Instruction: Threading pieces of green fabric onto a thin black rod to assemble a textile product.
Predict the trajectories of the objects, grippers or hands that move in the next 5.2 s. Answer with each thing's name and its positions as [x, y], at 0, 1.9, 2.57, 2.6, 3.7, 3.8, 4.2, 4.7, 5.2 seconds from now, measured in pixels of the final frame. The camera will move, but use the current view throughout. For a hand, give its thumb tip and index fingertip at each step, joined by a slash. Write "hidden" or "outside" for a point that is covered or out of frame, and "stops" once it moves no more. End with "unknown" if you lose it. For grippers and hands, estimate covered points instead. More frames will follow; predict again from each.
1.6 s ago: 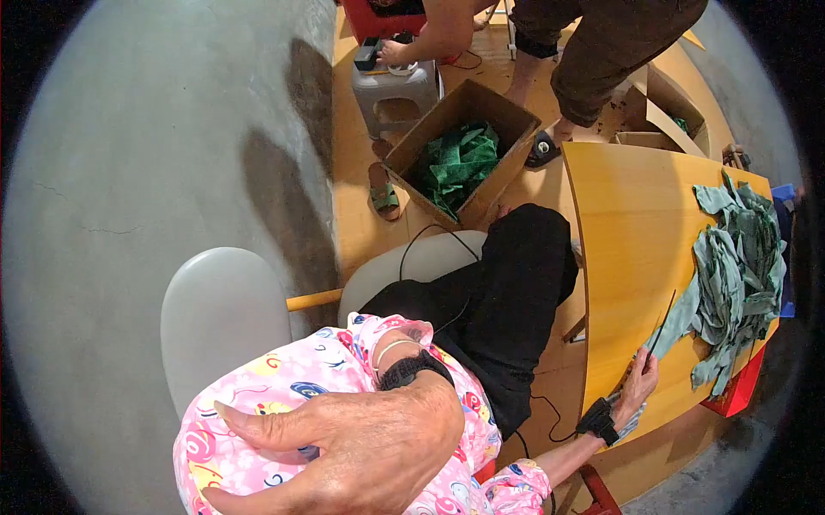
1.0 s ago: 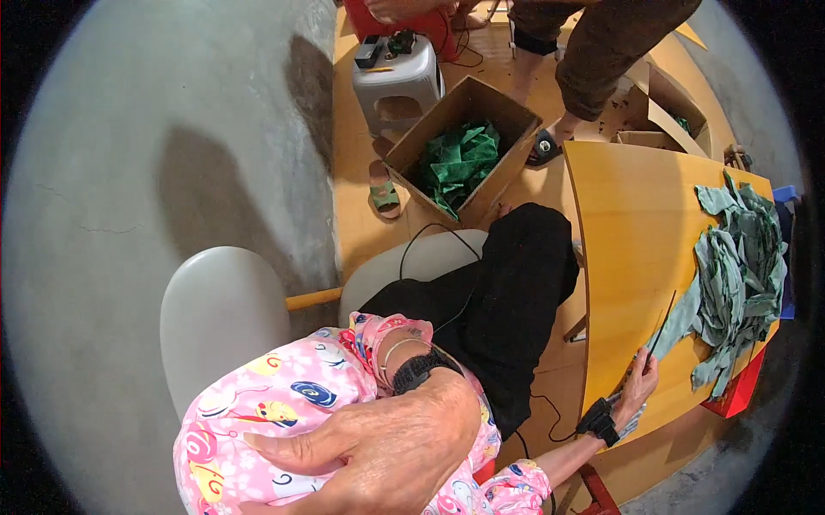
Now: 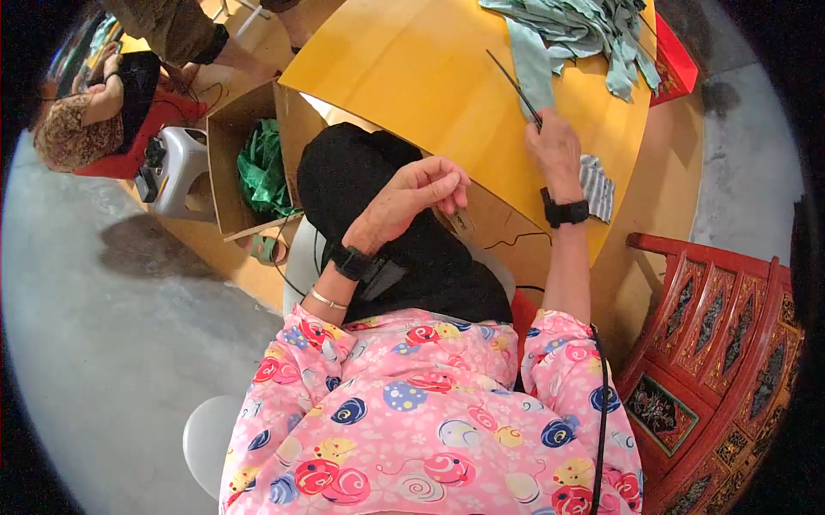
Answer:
thin black rod: [514, 88] [454, 107] [444, 115] [445, 115] [447, 102] [450, 105] [460, 101] [454, 98] [461, 108]
green fabric piece: [531, 67] [460, 137] [456, 154] [456, 154] [438, 123] [443, 120] [445, 132] [451, 131] [463, 142]
left hand: [457, 180]/[466, 187] [453, 154]/[443, 136] [447, 148]/[450, 157] [447, 149]/[449, 159] [438, 146]/[438, 129] [448, 147]/[444, 131] [462, 154]/[454, 142] [456, 152]/[461, 140] [467, 163]/[470, 156]
right hand: [530, 123]/[541, 120] [455, 148]/[466, 149] [459, 152]/[467, 157] [459, 153]/[467, 157] [463, 140]/[469, 148] [465, 144]/[471, 150] [472, 149]/[477, 150] [466, 148]/[469, 156] [478, 150]/[485, 144]

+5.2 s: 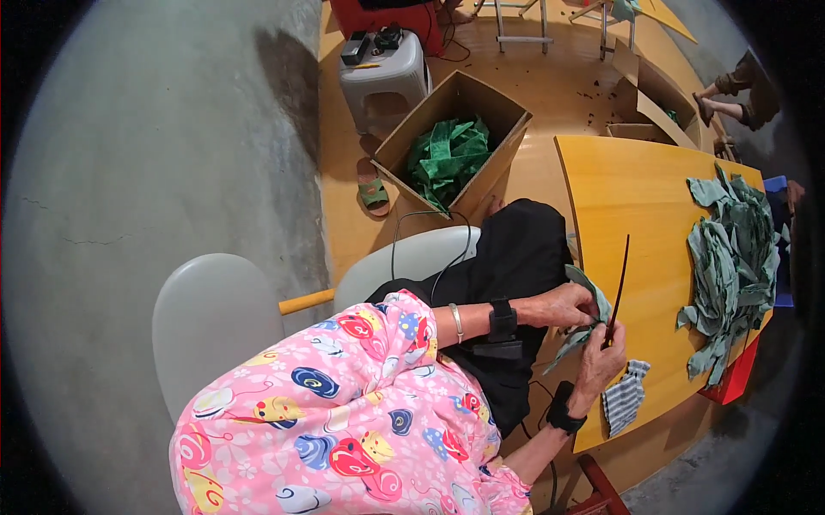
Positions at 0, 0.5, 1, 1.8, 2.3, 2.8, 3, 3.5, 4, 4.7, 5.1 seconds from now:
green fabric piece: [596, 306] [592, 300] [596, 292] [607, 299] [595, 306] [597, 304] [596, 299] [600, 296] [599, 303] [591, 309] [576, 313]
left hand: [587, 322]/[590, 319] [585, 321]/[586, 319] [591, 304]/[596, 301] [598, 305]/[599, 302] [584, 312]/[586, 312] [589, 310]/[590, 309] [588, 306]/[590, 303] [587, 307]/[592, 296] [592, 298]/[597, 295] [583, 301]/[581, 306] [585, 297]/[583, 298]
right hand: [602, 324]/[607, 323] [599, 325]/[601, 327] [596, 311]/[592, 315] [603, 319]/[596, 318] [599, 313]/[594, 313] [599, 314]/[597, 311] [597, 314]/[598, 316] [592, 319]/[590, 317] [597, 320]/[590, 313] [582, 320]/[595, 317] [585, 323]/[591, 316]

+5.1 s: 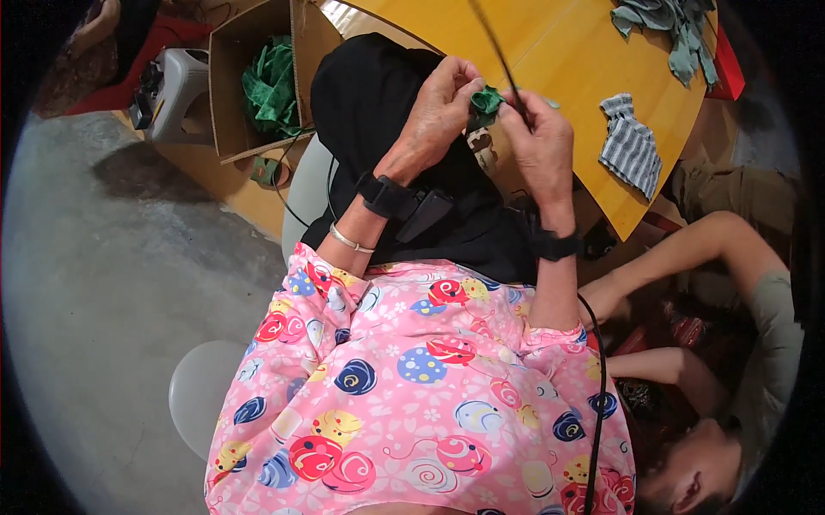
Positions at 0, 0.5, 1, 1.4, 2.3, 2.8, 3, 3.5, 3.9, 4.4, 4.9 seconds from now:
thin black rod: [500, 54] [532, 51] [522, 45] [501, 36] [498, 114] [481, 106] [466, 93] [501, 106] [494, 108] [492, 118] [473, 94]
green fabric piece: [486, 103] [495, 96] [475, 88] [470, 91] [468, 94] [458, 80] [445, 71] [448, 79] [459, 77] [459, 82] [450, 72]
left hand: [480, 80]/[480, 82] [490, 78]/[491, 74] [469, 54]/[487, 61] [440, 38]/[472, 52] [458, 43]/[482, 57] [438, 35]/[478, 47] [426, 30]/[470, 39] [417, 29]/[466, 36] [428, 29]/[469, 43] [435, 39]/[472, 43] [430, 34]/[473, 36]
right hand: [505, 106]/[507, 93] [520, 94]/[507, 92] [493, 72]/[490, 71] [511, 89]/[494, 87] [519, 158]/[516, 140] [492, 128]/[484, 122] [479, 111]/[478, 116] [526, 152]/[522, 137] [527, 158]/[523, 142] [511, 151]/[509, 138] [486, 118]/[485, 127]

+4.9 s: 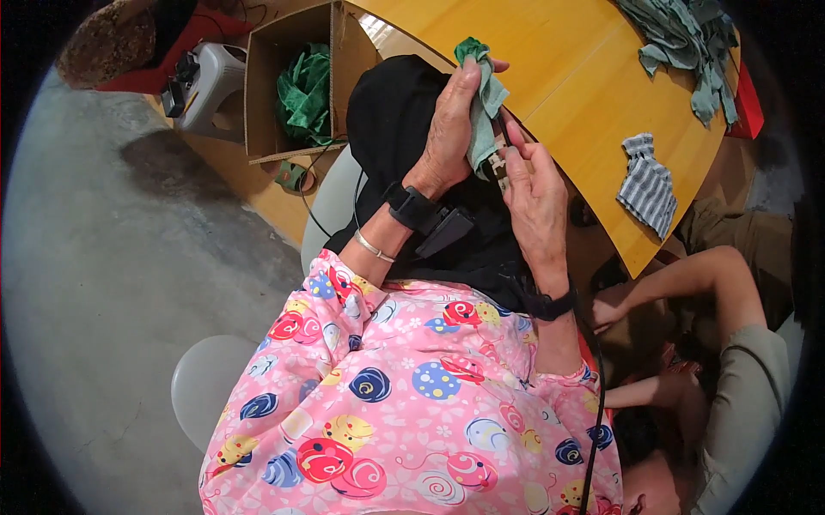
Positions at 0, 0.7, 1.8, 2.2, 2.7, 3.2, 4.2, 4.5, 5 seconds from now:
thin black rod: [503, 126] [479, 84] [491, 114] [497, 112] [488, 116] [492, 118] [479, 117] [509, 166] [519, 161]
green fabric piece: [483, 103] [469, 88] [492, 89] [502, 92] [492, 98] [492, 94] [473, 89] [474, 119] [486, 122]
left hand: [468, 65]/[508, 70] [457, 61]/[494, 59] [461, 54]/[507, 67] [487, 52]/[524, 74] [482, 64]/[513, 75] [482, 63]/[507, 70] [446, 47]/[477, 66] [449, 73]/[486, 89] [460, 78]/[505, 97]
right hand: [513, 151]/[511, 159] [491, 96]/[475, 108] [484, 154]/[490, 156] [481, 148]/[490, 154] [470, 146]/[481, 154] [471, 150]/[483, 158] [470, 160]/[471, 159] [526, 215]/[522, 200] [533, 224]/[530, 212]

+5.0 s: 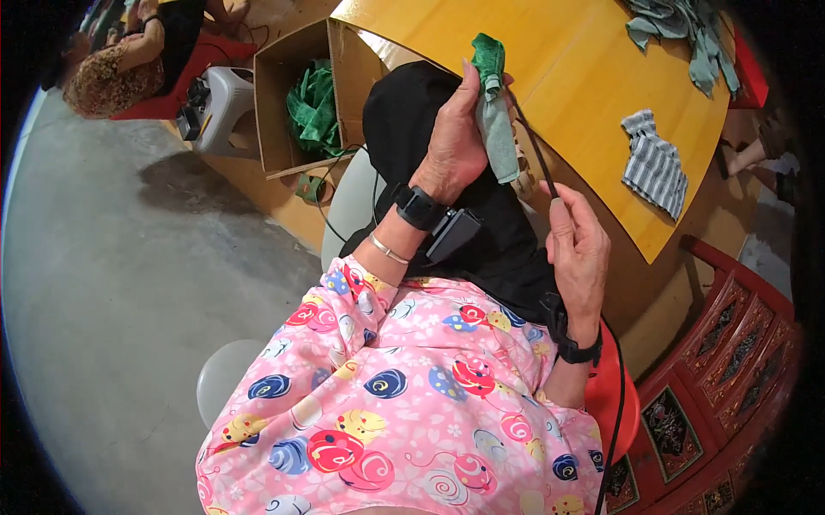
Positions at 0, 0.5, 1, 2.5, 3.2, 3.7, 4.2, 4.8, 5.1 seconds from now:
thin black rod: [532, 142] [520, 134] [519, 136] [534, 141] [533, 143] [542, 149] [546, 157] [546, 163] [547, 167]
green fabric piece: [494, 106] [496, 103] [496, 93] [501, 101] [500, 90] [505, 91] [521, 108] [514, 110] [517, 114]
left hand: [462, 64]/[510, 80] [465, 65]/[506, 79] [478, 70]/[506, 75] [476, 74]/[491, 63] [479, 71]/[503, 78] [462, 69]/[493, 70] [506, 92]/[528, 93] [479, 70]/[515, 71] [478, 71]/[508, 75]
right hand: [554, 205]/[550, 194] [545, 196]/[539, 187] [541, 194]/[531, 186] [537, 156]/[525, 125] [542, 157]/[532, 124] [555, 172]/[546, 139] [550, 170]/[545, 147] [552, 174]/[541, 142] [551, 177]/[543, 143]

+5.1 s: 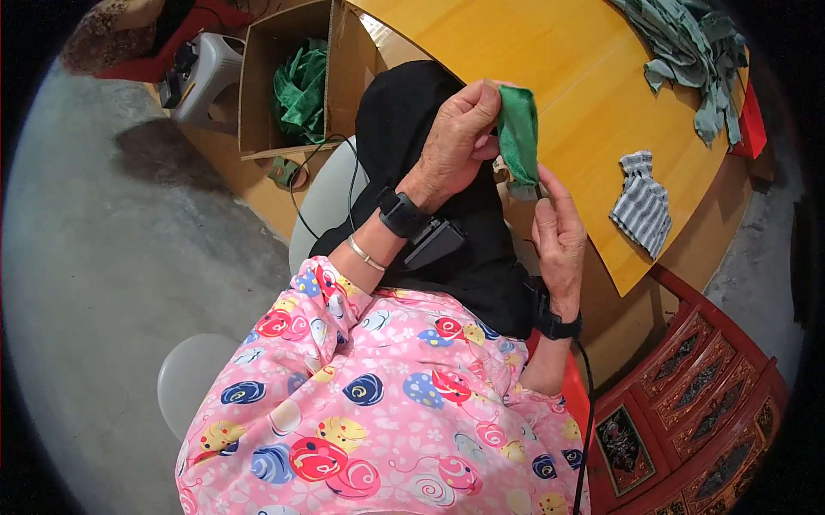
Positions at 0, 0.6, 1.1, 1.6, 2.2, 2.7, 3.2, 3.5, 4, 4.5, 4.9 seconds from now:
left hand: [487, 87]/[517, 95] [487, 84]/[499, 93] [487, 81]/[496, 94] [495, 93]/[511, 94] [487, 84]/[508, 90] [503, 102]/[513, 97] [497, 95]/[515, 101] [496, 104]/[511, 103] [499, 100]/[516, 95] [517, 108]/[525, 100] [504, 92]/[519, 79]
right hand: [540, 202]/[538, 167] [534, 202]/[530, 166] [534, 203]/[532, 167] [533, 200]/[529, 168] [536, 198]/[534, 168] [536, 205]/[536, 176] [543, 206]/[543, 172] [545, 203]/[547, 170] [543, 208]/[542, 172] [543, 204]/[544, 171] [546, 220]/[545, 183]

